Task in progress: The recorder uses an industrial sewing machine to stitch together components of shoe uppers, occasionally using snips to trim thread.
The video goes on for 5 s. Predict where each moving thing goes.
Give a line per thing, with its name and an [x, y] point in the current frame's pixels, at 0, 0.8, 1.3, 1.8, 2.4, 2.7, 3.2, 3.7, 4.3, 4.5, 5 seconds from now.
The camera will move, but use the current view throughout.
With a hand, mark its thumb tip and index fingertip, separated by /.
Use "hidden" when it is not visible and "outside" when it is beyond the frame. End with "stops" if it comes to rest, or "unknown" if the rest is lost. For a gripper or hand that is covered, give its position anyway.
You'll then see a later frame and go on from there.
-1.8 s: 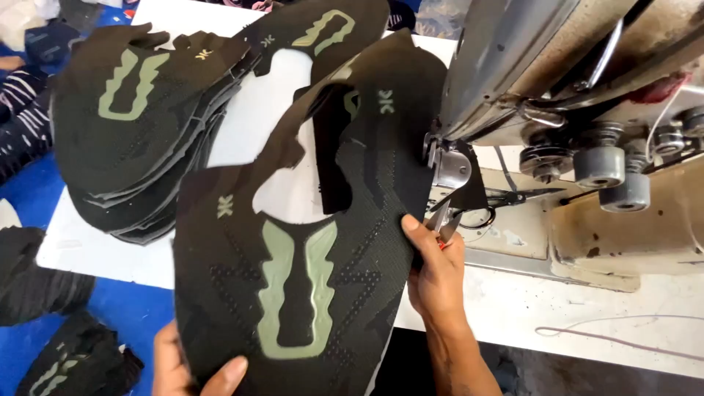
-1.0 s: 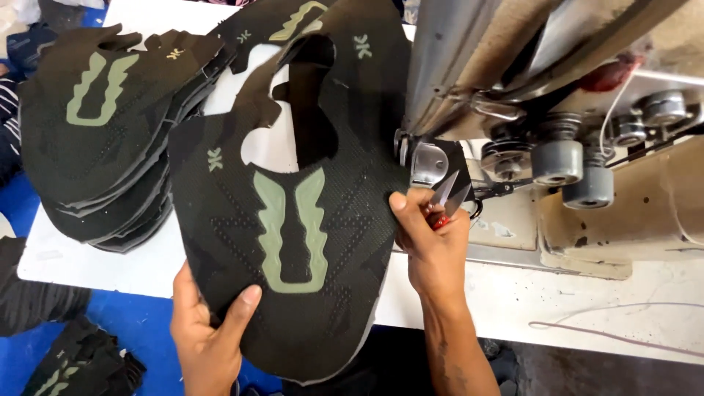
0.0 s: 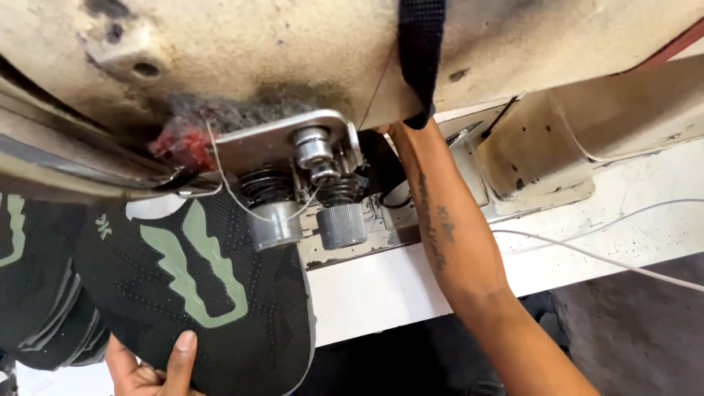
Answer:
red-handled thread snips: hidden hidden hidden hidden [360, 263] [356, 257] [355, 252] [358, 249] [357, 247] [354, 252] [356, 258]
black shoe upper with green trim: hidden [126, 108] [255, 76] hidden hidden hidden hidden hidden hidden hidden hidden
black shoe upper with green trim: [196, 270] [216, 265] [256, 250] [261, 256] [248, 256] [237, 237] [225, 191] [208, 183] [220, 282] [247, 288] [277, 263]
left hand: [186, 331]/[129, 300] [192, 335]/[140, 309] [206, 333]/[161, 302] [212, 344]/[146, 318] [224, 345]/[202, 313] [210, 321]/[181, 288] [193, 262]/[154, 227] [186, 250]/[140, 219] [281, 319]/[255, 303] [326, 329]/[273, 311] outside/[222, 390]
right hand: [367, 109]/[362, 105] [405, 123]/[402, 123] [320, 33]/[325, 37] [371, 36]/[368, 49] [319, 268]/[321, 277] [317, 261]/[319, 269] [312, 257]/[322, 269] [309, 247]/[318, 260] [311, 250]/[315, 260] [309, 259]/[324, 272] [319, 273]/[340, 282]

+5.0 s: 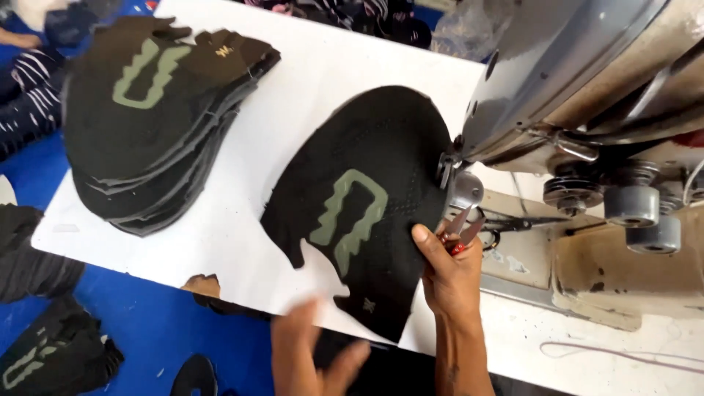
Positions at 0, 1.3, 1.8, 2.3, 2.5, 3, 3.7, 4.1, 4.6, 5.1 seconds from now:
red-handled thread snips: [461, 234] [472, 241] [470, 232] [448, 265] [443, 274] [449, 265] [459, 260] [458, 254] [469, 238] [463, 253]
black shoe upper with green trim: [357, 215] [384, 182] [403, 152] [412, 135] stops
black shoe upper with green trim: [148, 82] [148, 82] [148, 82] [182, 90] [170, 81] [241, 200] [314, 310] [313, 304] [323, 261] [338, 218]
left hand: [365, 331]/[310, 279] [397, 186]/[392, 152] [412, 147]/[402, 119] [169, 81]/[122, 77] [151, 77]/[80, 47] [174, 240]/[111, 143] [257, 335]/[223, 275] [252, 331]/[217, 257] [267, 269]/[245, 236] [286, 227]/[235, 172]
right hand: [420, 232]/[433, 248] [428, 231]/[426, 227] [446, 203]/[440, 224] [432, 266]/[437, 273] [416, 261]/[423, 268] [426, 259]/[414, 251] [430, 251]/[436, 287] [428, 249]/[434, 278] [430, 230]/[431, 253] [421, 242]/[417, 248]

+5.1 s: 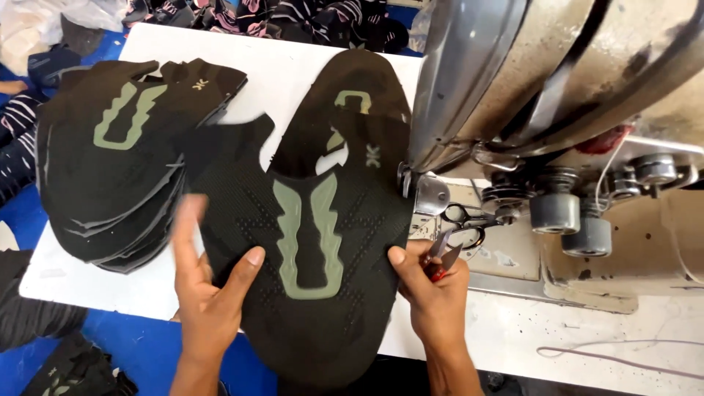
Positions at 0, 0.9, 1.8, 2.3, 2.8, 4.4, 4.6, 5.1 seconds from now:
red-handled thread snips: [442, 259] [443, 238] [447, 234] [444, 235] [437, 232] hidden [395, 273] [111, 283]
black shoe upper with green trim: [347, 99] [347, 99] [347, 99] [347, 99] [347, 99] outside outside outside
black shoe upper with green trim: [308, 236] [334, 152] [285, 144] [289, 223] [310, 223] [235, 292] stops
left hand: [254, 251]/[197, 201] [303, 188]/[275, 114] [284, 212]/[260, 176] [350, 309]/[327, 273] [406, 294]/[367, 251] outside outside outside
right hand: [399, 251]/[395, 257] [401, 232]/[406, 255] [405, 221]/[402, 234] [403, 222]/[402, 231] [396, 226]/[398, 232] [452, 269]/[448, 287] [393, 272]/[374, 232] [104, 302]/[108, 263]

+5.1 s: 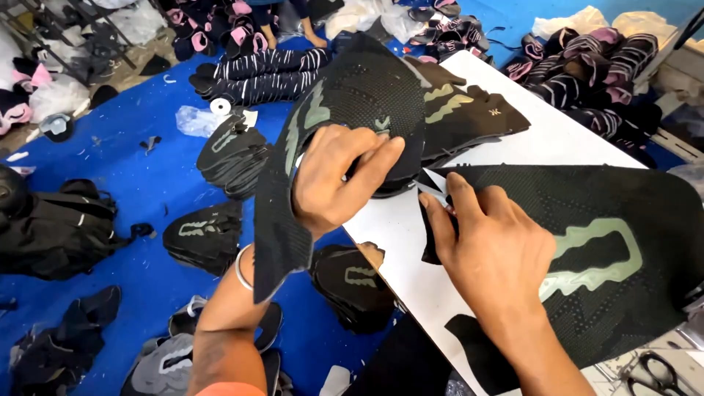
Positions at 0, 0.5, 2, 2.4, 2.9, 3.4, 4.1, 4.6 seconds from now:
red-handled thread snips: [442, 192] hidden outside outside outside outside outside outside
black shoe upper with green trim: [324, 126] [397, 130] hidden hidden hidden hidden hidden hidden
black shoe upper with green trim: [583, 259] [583, 259] [620, 280] [636, 263] [627, 246] stops
black shoe upper with green trim: [456, 110] [456, 110] [456, 110] [456, 110] [456, 110] [442, 113] [450, 110] [454, 110]
left hand: [382, 162]/[393, 140] [497, 149]/[525, 137] [597, 329]/[612, 311] [641, 300]/[653, 281] [547, 178]/[564, 163] [437, 99]/[399, 62] [433, 112]/[409, 87] [431, 101]/[413, 60]
right hand: [428, 200]/[451, 180] [425, 213]/[438, 218] [620, 371]/[618, 378] [630, 356]/[623, 354] unknown

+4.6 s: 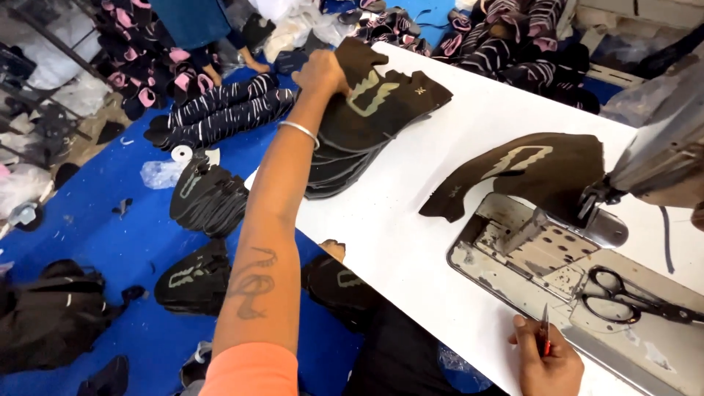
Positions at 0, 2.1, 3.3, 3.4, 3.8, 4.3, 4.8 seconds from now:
red-handled thread snips: [543, 333] [588, 306] hidden hidden hidden hidden [590, 297]
black shoe upper with green trim: [374, 97] [423, 297] [406, 244] [411, 239] [411, 238] [413, 242] [453, 250]
left hand: [351, 95]/[323, 63] [369, 361]/[370, 313] [378, 264]/[373, 221] [381, 264]/[376, 220] [379, 264]/[377, 226] [387, 269]/[384, 231] [411, 267]/[410, 232]
right hand: [518, 322]/[516, 335] [555, 293]/[552, 325] [611, 256]/[602, 246] [602, 255]/[597, 246] [588, 242]/[588, 240] [675, 227]/[658, 221] [556, 280]/[544, 287]

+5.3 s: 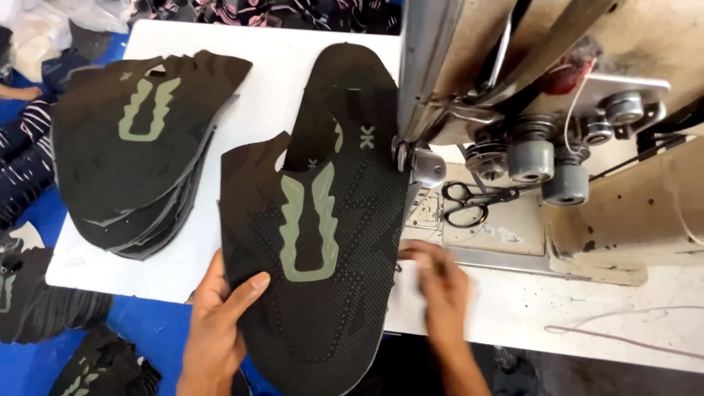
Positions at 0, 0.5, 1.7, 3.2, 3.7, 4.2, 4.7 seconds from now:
red-handled thread snips: [438, 264] outside [423, 288] [435, 246] [436, 233] [442, 219] [446, 210]
black shoe upper with green trim: [309, 225] [318, 230] [321, 261] [318, 206] [326, 166] [326, 138] [311, 142]
left hand: [266, 274]/[257, 230] [287, 292]/[255, 244] [277, 321]/[260, 278] [269, 258]/[258, 233] [302, 239]/[291, 197] [316, 194]/[299, 144] [325, 194]/[303, 159]
right hand: [421, 259]/[412, 245] outside [407, 289]/[396, 294] [394, 246]/[399, 257] [390, 231]/[404, 249] [396, 213]/[397, 223] [399, 199]/[400, 209]

